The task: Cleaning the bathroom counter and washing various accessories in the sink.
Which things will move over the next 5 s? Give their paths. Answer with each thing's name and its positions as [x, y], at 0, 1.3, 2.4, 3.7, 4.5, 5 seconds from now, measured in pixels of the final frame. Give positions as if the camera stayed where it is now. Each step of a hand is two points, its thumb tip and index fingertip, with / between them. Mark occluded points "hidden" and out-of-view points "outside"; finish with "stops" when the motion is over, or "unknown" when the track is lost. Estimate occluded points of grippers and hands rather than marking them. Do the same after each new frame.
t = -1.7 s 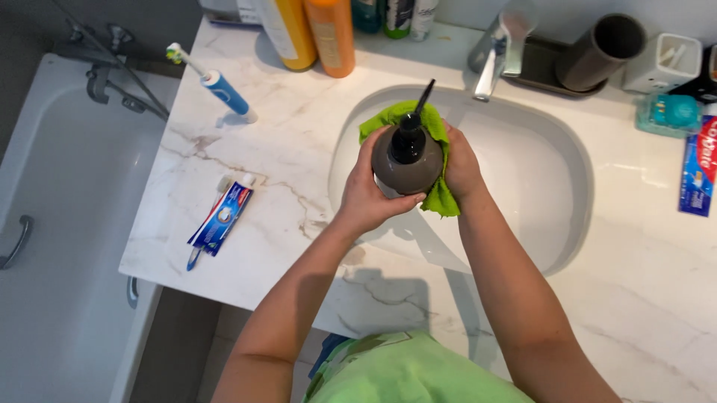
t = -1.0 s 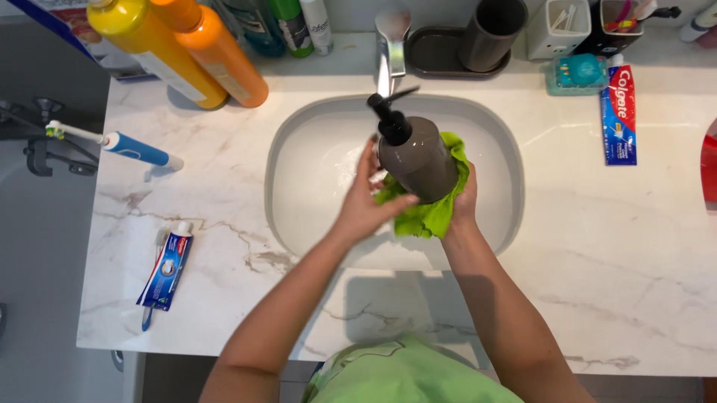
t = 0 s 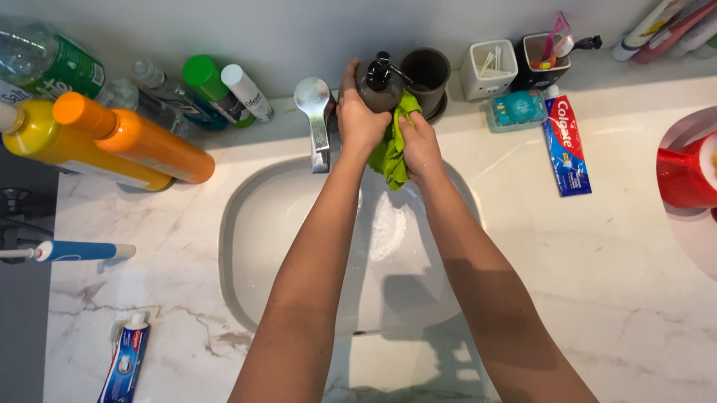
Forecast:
dark soap pump dispenser: [380, 87] [373, 71] [372, 84] stops
green cleaning cloth: [392, 151] [398, 95] [289, 270] [293, 291] [407, 215] [444, 150]
small toothpaste tube with blue toothbrush: [124, 363] [124, 363] [148, 343] [241, 271] [367, 156] [428, 50]
left hand: [388, 112]/[352, 58] [384, 89]/[349, 59] [171, 342]/[124, 328] [235, 247]/[250, 247] [393, 148]/[387, 136] [443, 46]/[423, 26]
right hand: [400, 116]/[390, 111] [394, 91]/[389, 87] [301, 240]/[286, 241] [284, 327]/[278, 275] [437, 174]/[412, 177] [443, 153]/[440, 142]

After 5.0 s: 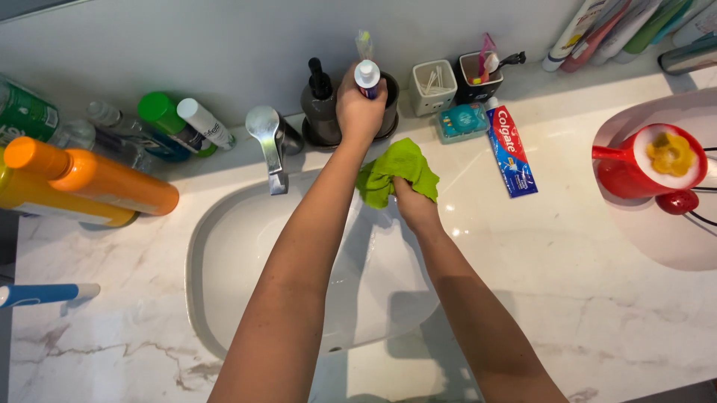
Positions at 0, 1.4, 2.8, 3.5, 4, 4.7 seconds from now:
green cleaning cloth: [398, 170] outside [317, 368] [534, 298] [494, 272] [526, 258]
small toothpaste tube with blue toothbrush: [366, 81] hidden hidden hidden [376, 112] hidden
left hand: [382, 76]/[362, 60] outside/[94, 402] [265, 358]/[270, 342] [421, 338]/[423, 326] [436, 278]/[440, 271] [630, 233]/[632, 225]
right hand: [397, 173]/[393, 163] [223, 395]/[191, 368] [298, 368]/[301, 331] [542, 283]/[542, 263] [440, 280]/[443, 249] [538, 289]/[529, 281]

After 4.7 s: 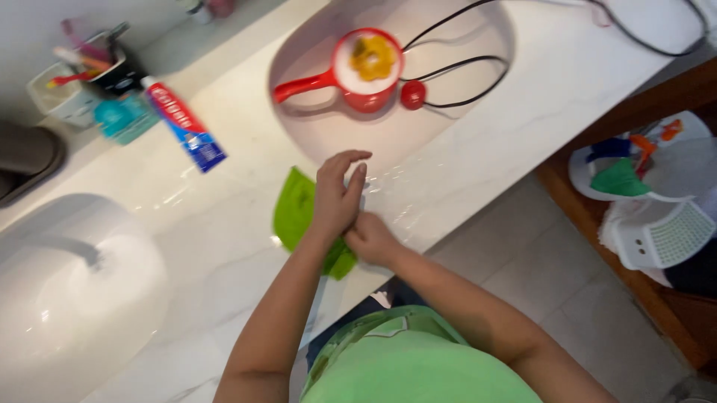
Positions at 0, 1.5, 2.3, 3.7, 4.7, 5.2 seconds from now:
green cleaning cloth: [303, 218] [345, 247] stops
black power cord with round red device: [465, 73] [587, 17] outside [486, 10] [511, 12] [488, 41]
thin red rubber band: [599, 15] outside outside [628, 9] outside outside
left hand: [363, 167]/[367, 156] [578, 17]/[572, 16] [589, 10]/[573, 11] [546, 160]/[498, 85] [459, 42]/[458, 28] outside
right hand: [348, 232]/[344, 225] [611, 22]/[604, 20] outside outside outside [561, 28]/[550, 34]

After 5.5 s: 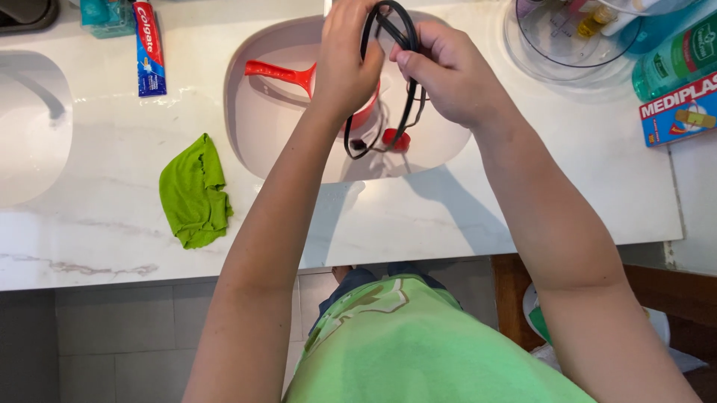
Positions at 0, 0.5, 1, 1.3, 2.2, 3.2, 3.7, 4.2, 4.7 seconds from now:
black power cord with round red device: [387, 67] [408, 69] [437, 45] [383, 59] [395, 97] [399, 55] [448, 53] [440, 56] [385, 85]
thin red rubber band: [418, 94] hidden hidden hidden hidden hidden hidden hidden [449, 70]
left hand: [371, 40]/[378, 3] [441, 102]/[414, 40] [386, 112]/[380, 105] [376, 94]/[368, 100] [384, 142]/[373, 128] [385, 113]/[383, 104] [437, 91]/[409, 17] [455, 82]/[455, 81] [404, 77]/[404, 99]
right hand: [398, 60]/[394, 60] outside/[413, 0] unknown

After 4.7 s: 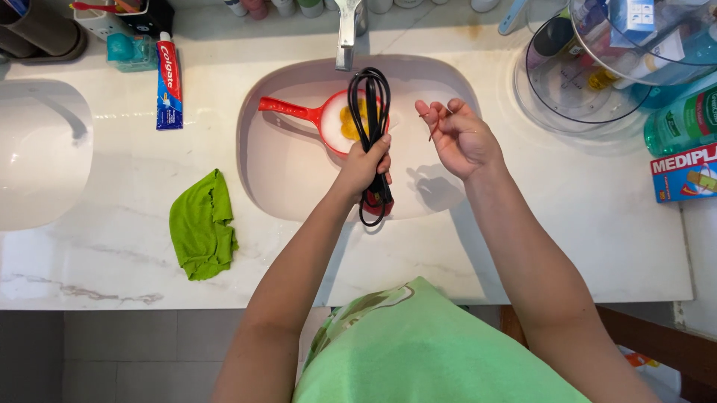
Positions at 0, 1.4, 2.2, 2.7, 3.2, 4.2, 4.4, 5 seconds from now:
green cleaning cloth: [203, 226] [203, 226] [203, 226] [203, 226] [203, 226] [203, 226] [219, 225] [304, 244]
black power cord with round red device: [371, 140] [402, 146] [391, 146] [401, 178] [357, 135] [221, 171] [196, 177] [215, 197]
thin red rubber band: [432, 131] [422, 121] [438, 120] [410, 162] hidden hidden hidden hidden
left hand: [389, 134]/[389, 153] [403, 162]/[403, 148] [395, 153]/[397, 149] [387, 189]/[393, 177] [369, 148]/[370, 145] [220, 186]/[201, 186] [193, 186]/[177, 194] [239, 185]/[212, 167]
right hand: [439, 126]/[448, 107] [413, 148]/[420, 111] [447, 118]/[466, 85] [419, 140]/[401, 126] [426, 178]/[424, 161] [259, 190]/[254, 165] [225, 219]/[241, 180] [302, 247]/[293, 217]

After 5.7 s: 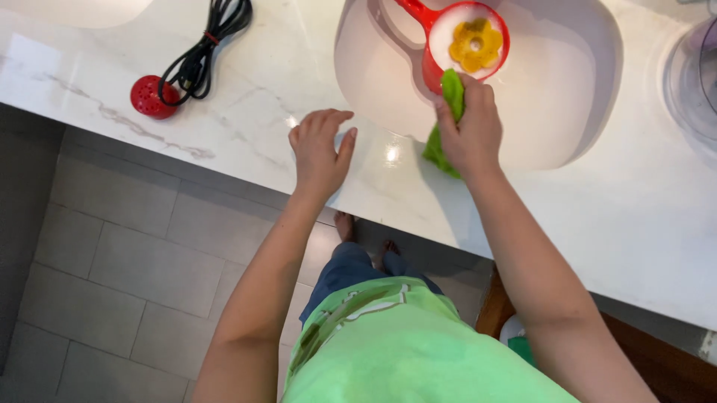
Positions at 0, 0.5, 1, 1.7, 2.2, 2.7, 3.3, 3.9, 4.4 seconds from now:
green cleaning cloth: [447, 123] [299, 93] outside outside [263, 9] [263, 42] stops
red plastic water dipper: [465, 45] [465, 45] [465, 45] [465, 45] [465, 45] [424, 12] [421, 14] outside [301, 3]
yellow flower-shaped sponge: [475, 45] [475, 45] [475, 45] [475, 45] [412, 17] outside [461, 8] [413, 80] hidden
left hand: [352, 133]/[349, 115] [240, 27]/[236, 11] outside outside [268, 29]/outside [367, 13]/outside [383, 80]/[381, 80] [350, 90]/[339, 94] [292, 115]/[279, 115]
right hand: [439, 107]/[453, 85] [271, 135]/[254, 115] outside outside [406, 50]/[415, 33] [409, 24]/[419, 21] [461, 23]/[459, 16] [418, 65]/[417, 58] [370, 63]/[371, 59]

